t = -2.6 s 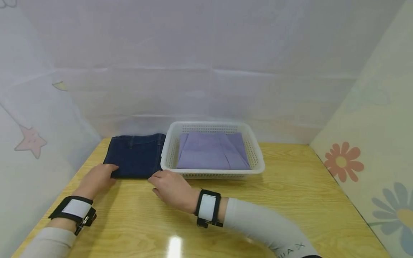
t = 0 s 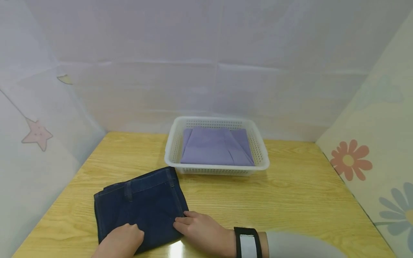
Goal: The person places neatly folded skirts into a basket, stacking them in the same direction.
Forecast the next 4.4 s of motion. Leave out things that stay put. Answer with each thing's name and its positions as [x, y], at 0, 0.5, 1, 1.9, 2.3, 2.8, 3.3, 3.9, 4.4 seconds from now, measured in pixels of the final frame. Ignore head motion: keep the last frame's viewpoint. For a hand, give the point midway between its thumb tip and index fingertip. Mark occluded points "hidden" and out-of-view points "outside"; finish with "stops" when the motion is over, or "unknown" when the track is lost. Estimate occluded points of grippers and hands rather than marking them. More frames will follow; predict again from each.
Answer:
folded dark denim skirt: [142, 209] [169, 217] [204, 218] [215, 219] [216, 220] [216, 220] [217, 220] [217, 220] [220, 222]
right hand: [181, 231] [207, 252] [240, 257] [261, 237] [279, 215] [264, 220] [251, 220] [246, 215] [250, 220]

